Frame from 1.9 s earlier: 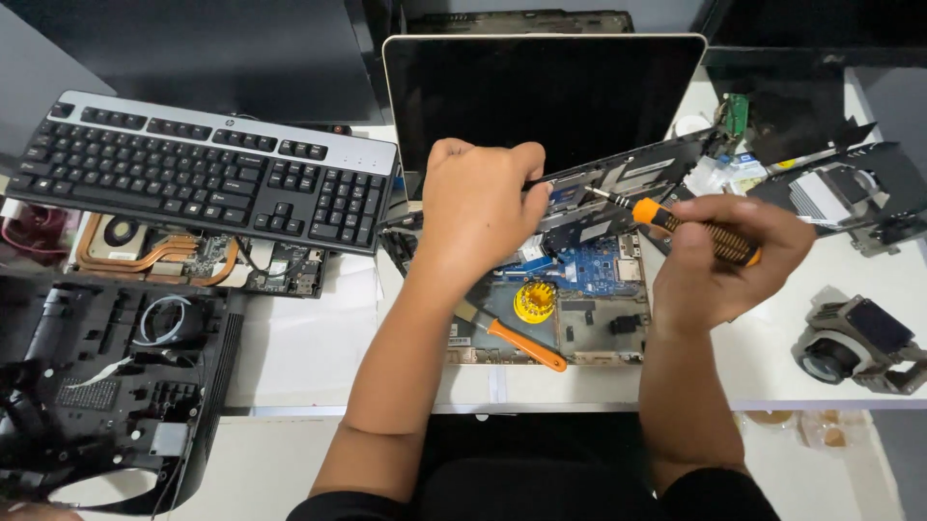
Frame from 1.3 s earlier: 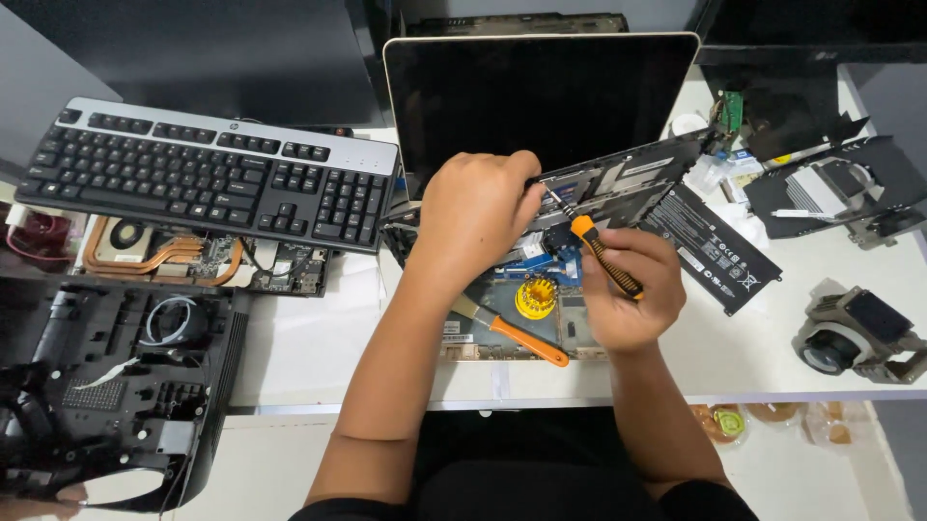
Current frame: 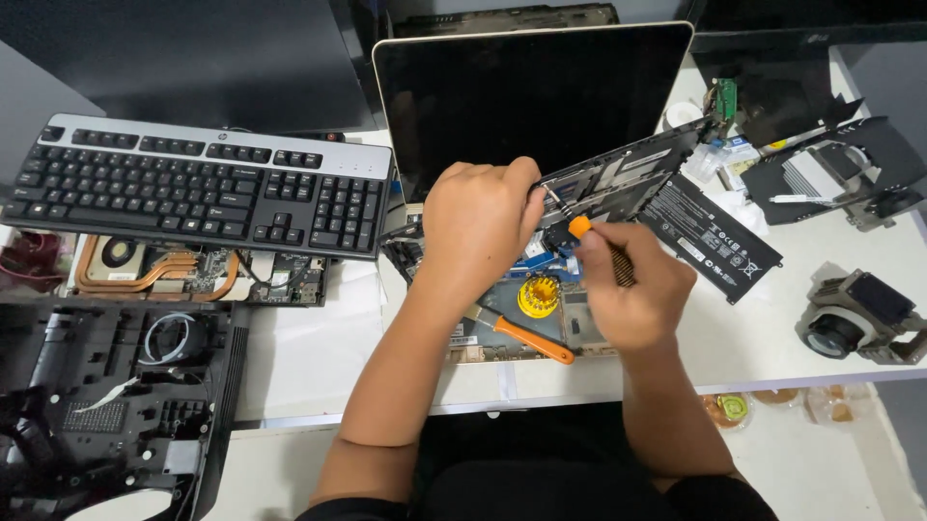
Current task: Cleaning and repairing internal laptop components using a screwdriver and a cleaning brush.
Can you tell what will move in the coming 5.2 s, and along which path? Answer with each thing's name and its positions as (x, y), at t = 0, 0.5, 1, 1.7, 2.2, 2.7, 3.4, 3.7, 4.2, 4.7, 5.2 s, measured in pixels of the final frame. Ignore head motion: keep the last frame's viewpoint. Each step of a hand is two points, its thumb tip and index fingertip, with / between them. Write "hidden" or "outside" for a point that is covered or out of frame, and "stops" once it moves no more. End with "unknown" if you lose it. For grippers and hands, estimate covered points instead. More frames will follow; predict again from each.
orange and black screwdriver: (591, 239) (587, 234) (580, 236) (575, 232) (575, 236) (573, 235) (569, 226) (690, 247) (737, 287) (706, 291) (704, 292)
left hand: (534, 191)/(530, 186) (534, 189)/(528, 185) (533, 193)/(526, 191) (531, 190)/(525, 189) (531, 194)/(525, 191) (528, 198)/(523, 191) (528, 187)/(519, 181) (526, 181)/(536, 156) (545, 173)/(529, 179) stops
right hand: (586, 235)/(592, 235) (576, 233)/(593, 227) (577, 233)/(582, 226) (566, 229)/(580, 219) (569, 232)/(578, 219) (554, 230)/(569, 212) (548, 221)/(559, 204) (666, 245)/(680, 228) (735, 281)/(765, 268) (706, 283)/(731, 271) (704, 286)/(727, 271)

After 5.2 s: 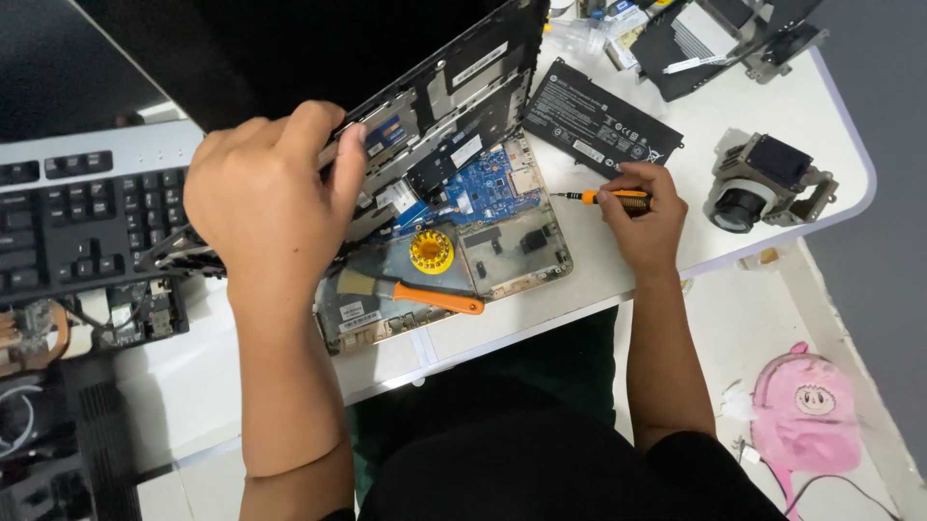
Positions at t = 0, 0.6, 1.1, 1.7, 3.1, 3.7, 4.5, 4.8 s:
orange and black screwdriver: (603, 198) (607, 199) (560, 150) (500, 111) (493, 112) (494, 108) (493, 119) (497, 122)
left hand: (350, 117)/(330, 135) (346, 116)/(325, 118) (378, 126)/(353, 117) (386, 95)/(370, 78) (399, 99)/(378, 85) (403, 102)/(380, 89) stops
right hand: (602, 191)/(621, 170) (606, 193)/(628, 167) (565, 161)/(600, 140) (505, 121)/(530, 118) (491, 125)/(514, 135) (498, 123)/(517, 129) (502, 125)/(519, 132) (501, 130)/(515, 141)

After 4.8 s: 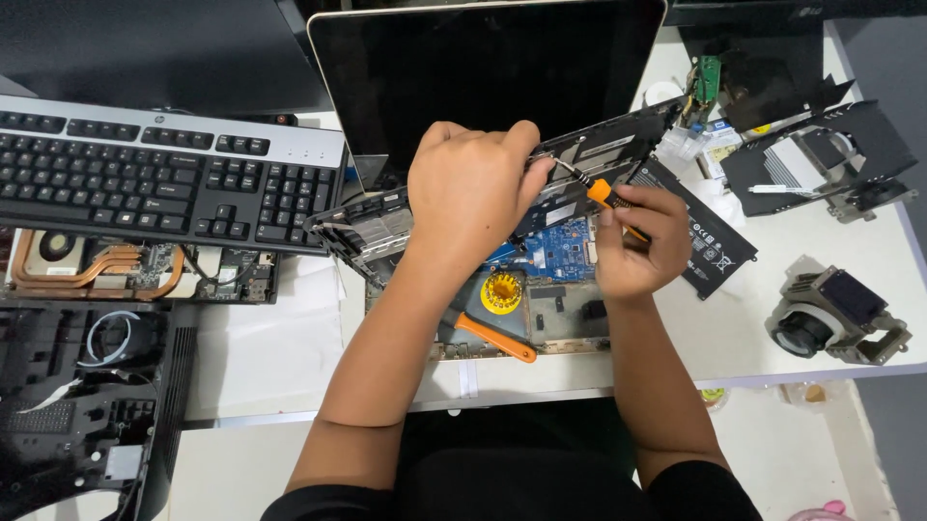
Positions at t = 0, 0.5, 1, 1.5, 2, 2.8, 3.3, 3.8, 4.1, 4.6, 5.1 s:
orange and black screwdriver: (605, 198) (594, 201) (579, 206) (580, 208) (579, 211) (589, 200) (584, 203) (575, 216) (591, 210) (683, 232) (702, 264)
left hand: (542, 163)/(528, 152) (541, 158)/(528, 151) (540, 158)/(523, 158) (538, 158)/(523, 156) (534, 163)/(519, 161) (537, 168)/(519, 166) (534, 165)/(518, 167) (538, 169)/(519, 173) (533, 169)/(516, 179) (459, 203)/(468, 135) (430, 192)/(425, 179)
right hand: (608, 206)/(617, 218) (594, 202)/(598, 215) (577, 210)/(572, 220) (579, 214)/(589, 198) (572, 207)/(582, 195) (573, 199)/(594, 189) (568, 202)/(586, 194) (573, 211)/(578, 202) (569, 209)/(583, 189) (677, 238)/(674, 204) (710, 261)/(732, 252)

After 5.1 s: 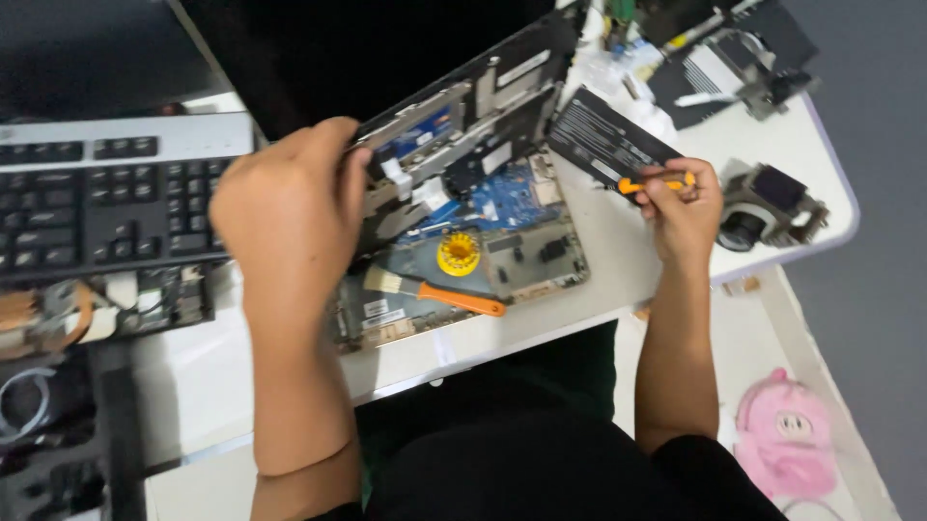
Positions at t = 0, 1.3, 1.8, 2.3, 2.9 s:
orange and black screwdriver: (645, 184) (616, 188) (489, 179) (474, 176) (478, 219)
left hand: (358, 157)/(349, 143) (389, 168)/(374, 132) (393, 219)/(384, 198) (388, 201)/(369, 213) (384, 187)/(372, 183)
right hand: (651, 179)/(670, 166) (660, 168)/(656, 166) (532, 158)/(524, 148) (520, 156)/(511, 145) (507, 233)/(534, 201)

